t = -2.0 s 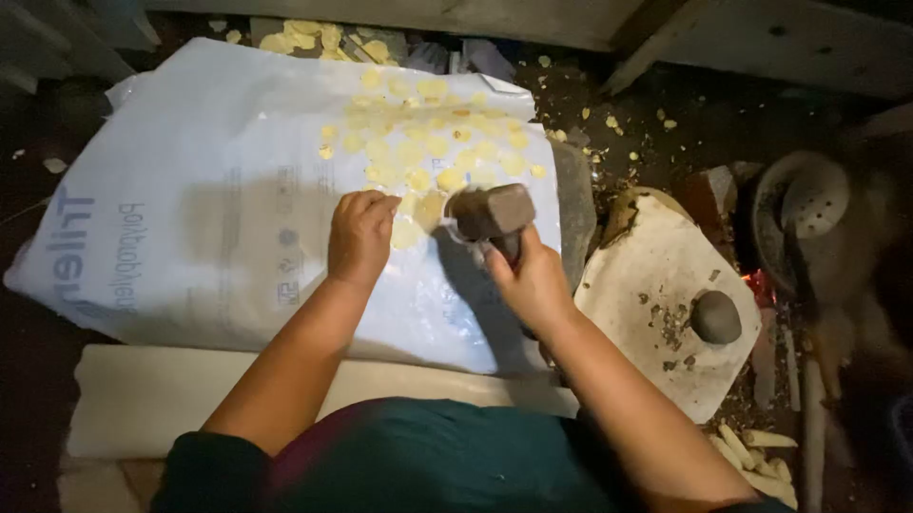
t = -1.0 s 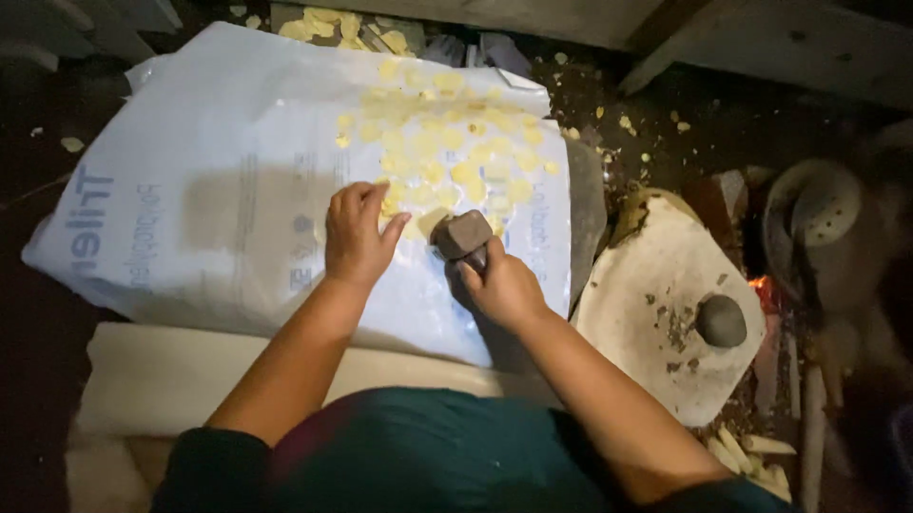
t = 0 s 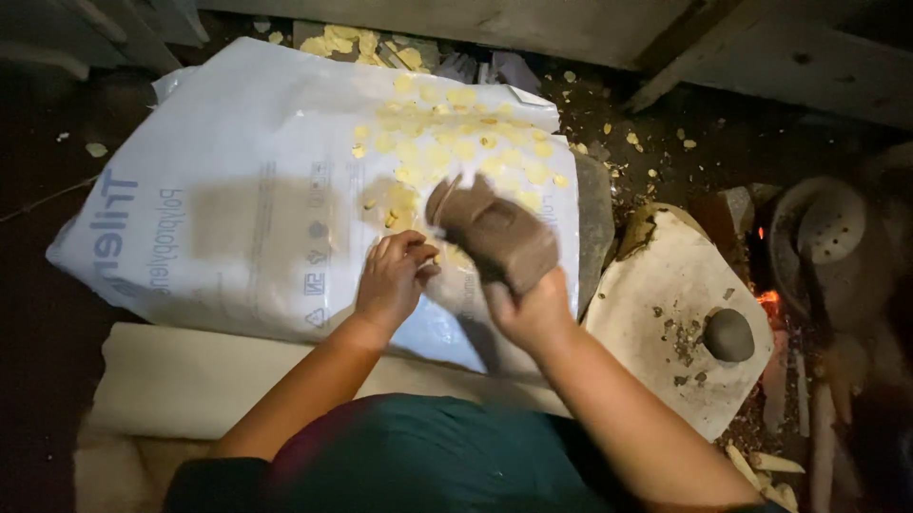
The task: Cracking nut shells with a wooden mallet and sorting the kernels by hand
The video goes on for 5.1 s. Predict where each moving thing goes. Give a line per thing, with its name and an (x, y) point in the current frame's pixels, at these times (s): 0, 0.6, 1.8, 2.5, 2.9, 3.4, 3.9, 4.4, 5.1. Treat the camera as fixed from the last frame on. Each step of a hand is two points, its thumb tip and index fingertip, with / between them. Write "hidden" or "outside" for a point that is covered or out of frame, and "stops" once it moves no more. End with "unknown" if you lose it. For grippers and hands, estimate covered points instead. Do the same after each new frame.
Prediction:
square-headed mallet with wooden handle: (495, 239) (453, 266) (425, 259) (431, 242) (407, 211) (421, 221) (402, 193) (399, 189) (524, 274)
handful of yellow kernels: (427, 258) hidden hidden (374, 239) (388, 247) hidden hidden hidden hidden
left hand: (438, 270)/(433, 255) (396, 230)/(399, 224) (374, 244)/(375, 233) (373, 245)/(372, 239) (385, 255)/(383, 245) (366, 228)/(358, 225) (350, 216)/(342, 199) (362, 227)/(339, 197) (363, 216)/(338, 178)
right hand: (486, 269)/(495, 250) (457, 296)/(480, 274) (433, 289)/(453, 273) (431, 272)/(457, 258) (396, 255)/(366, 209) (418, 249)/(441, 239) (406, 222)/(432, 212) (404, 219)/(428, 207) (589, 332)/(604, 308)

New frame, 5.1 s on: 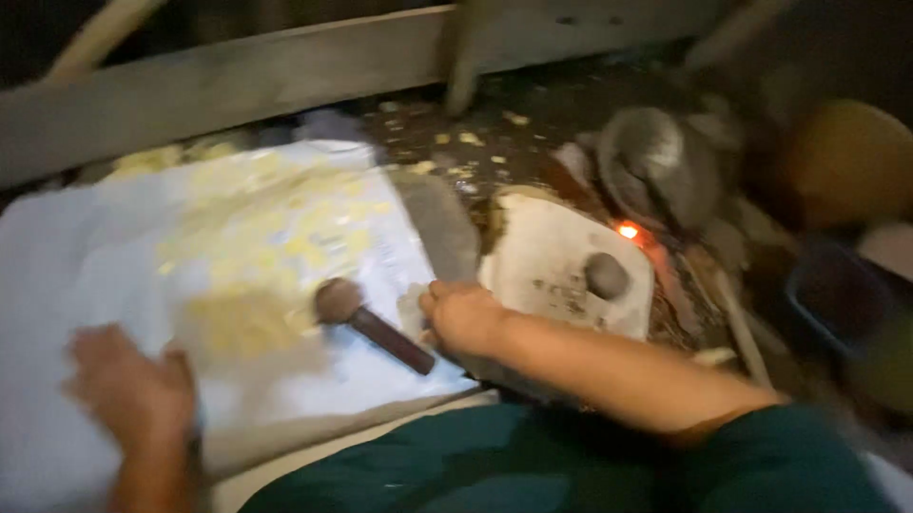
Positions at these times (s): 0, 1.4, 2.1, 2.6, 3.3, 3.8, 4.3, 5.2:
perforated metal ladle: (668, 207) (796, 192) (764, 207) (795, 201) (740, 214) (741, 211) (751, 214) (694, 186)
left hand: (168, 356)/(118, 338) (606, 327)/(605, 292) (606, 326)/(603, 295) (601, 326)/(596, 295) (627, 361)/(638, 348) (655, 376)/(650, 374) (601, 298)/(598, 289) (587, 304)/(581, 290)
right hand: (429, 336)/(435, 308) (773, 267)/(769, 244) (770, 261)/(761, 248) (784, 297)/(786, 266) (762, 280)/(755, 266) (777, 286)/(768, 266) (800, 294)/(782, 273) (726, 287)/(727, 265)

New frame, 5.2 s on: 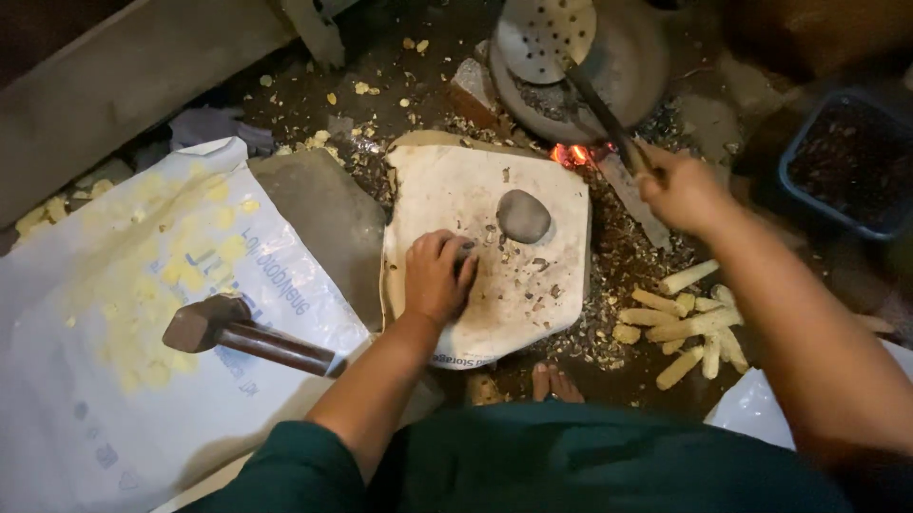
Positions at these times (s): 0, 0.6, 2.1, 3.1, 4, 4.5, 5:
round grey stone: (524, 217) (538, 223) (482, 251) (483, 242) (469, 254) (477, 254) (464, 242)
perforated metal ladle: (582, 86) (579, 114) stops
left hand: (478, 260)/(470, 245) (468, 278)/(457, 245) (456, 277)/(454, 261) (449, 282)/(452, 266) (444, 276)/(446, 254) (458, 264)/(454, 254) (438, 287)/(436, 280)
right hand: (646, 200)/(647, 171) (527, 231)/(525, 203) (481, 269)/(474, 239) (480, 257)/(483, 224) (474, 274)/(464, 242) (477, 276)/(478, 245) (465, 260)/(462, 225)

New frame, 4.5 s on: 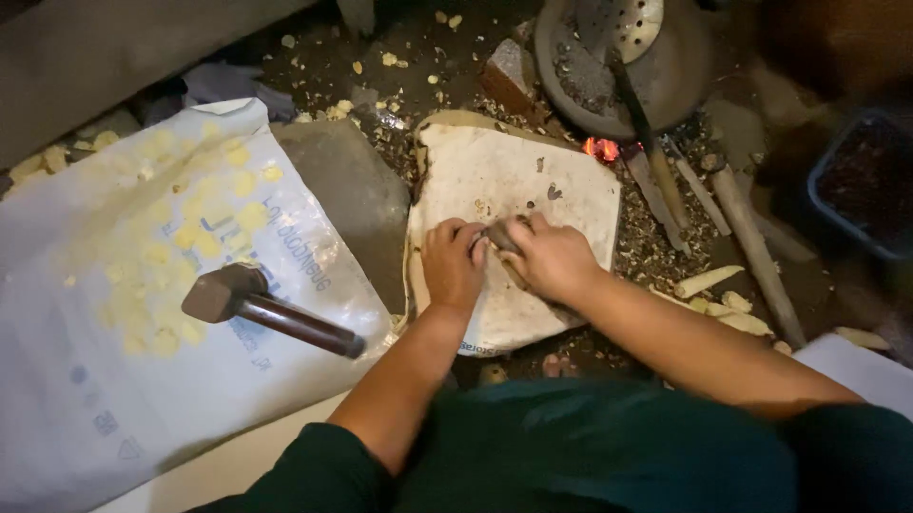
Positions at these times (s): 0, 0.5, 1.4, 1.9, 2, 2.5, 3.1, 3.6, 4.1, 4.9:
round grey stone: (505, 234) (494, 220) (477, 228) (487, 219) (516, 191) (496, 223) (515, 184) stops
perforated metal ladle: (631, 97) (631, 97) (631, 97) (631, 97) (631, 97) (631, 97) (636, 82) (712, 58) (638, 95) (639, 81)
left hand: (486, 242)/(483, 231) (464, 263)/(463, 256) (474, 258)/(447, 221) (476, 264)/(451, 225) (474, 259)/(455, 220) (486, 250)/(473, 232) (487, 249)/(487, 243) (511, 250)/(512, 232) (509, 253)/(509, 236) (517, 259)/(513, 247)
right hand: (508, 255)/(510, 224) (497, 237)/(497, 202) (479, 245)/(473, 216) (489, 233)/(487, 202) (520, 209)/(524, 173) (501, 237)/(505, 214) (653, 148)/(690, 126) (731, 179)/(745, 150) (692, 169)/(695, 156) (564, 230)/(546, 224)

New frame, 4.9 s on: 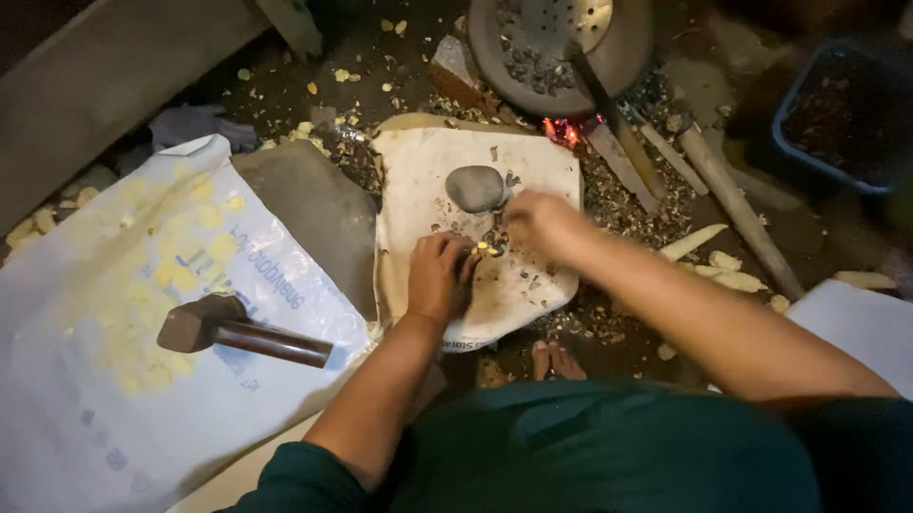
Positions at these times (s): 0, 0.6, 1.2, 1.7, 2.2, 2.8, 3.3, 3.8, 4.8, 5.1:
square-headed mallet with wooden handle: (231, 332) (231, 332) (231, 332) (231, 332) (202, 336) (142, 179) (193, 208) (186, 213) (219, 240) (240, 254)
handful of yellow kernels: (486, 248) (435, 233) (437, 231) (439, 229) (335, 229) (240, 229) (205, 267) (166, 310) hidden hidden
left hand: (479, 259)/(473, 248) (437, 237)/(436, 220) (475, 249)/(480, 244) (431, 218)/(448, 213) (65, 284)/(103, 277) (215, 241)/(215, 235) (161, 309)/(151, 296) (152, 320)/(135, 313) (150, 326)/(146, 317) (173, 317)/(161, 309)
right hand: (518, 225)/(501, 221) (485, 254)/(482, 244) (586, 58)/(584, 46) (431, 213)/(424, 204) (220, 358)/(238, 328) (159, 222)/(177, 197) (195, 239)/(239, 211) (188, 242)/(233, 206) (229, 273)/(267, 253) (249, 279)/(279, 264)

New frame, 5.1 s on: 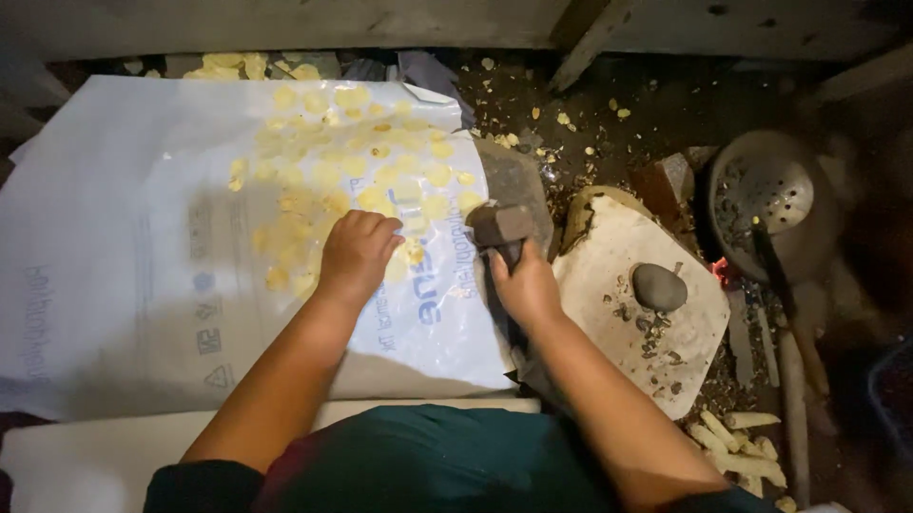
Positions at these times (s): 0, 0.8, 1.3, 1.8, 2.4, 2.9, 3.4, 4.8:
square-headed mallet with wooden handle: (504, 234) (511, 225) (472, 234) (477, 233) (450, 239) (479, 205) (459, 238) (494, 279)
perforated metal ladle: (767, 252) (767, 252) (767, 252) (767, 252) (767, 252) (767, 252) (767, 252) (812, 239)
left hand: (400, 239)/(399, 226) (441, 237)/(449, 223) (385, 242)/(383, 223) (369, 247)/(366, 241) (381, 243)/(392, 193) (385, 250)/(354, 205) (386, 251)/(354, 203) (486, 367)/(492, 342)
right hand: (492, 257)/(515, 259) (501, 251)/(521, 258) (469, 261)/(495, 251) (468, 258)/(499, 245) (451, 272)/(476, 256) (460, 242)/(497, 246) (456, 267)/(482, 259) (842, 344)/(851, 326)

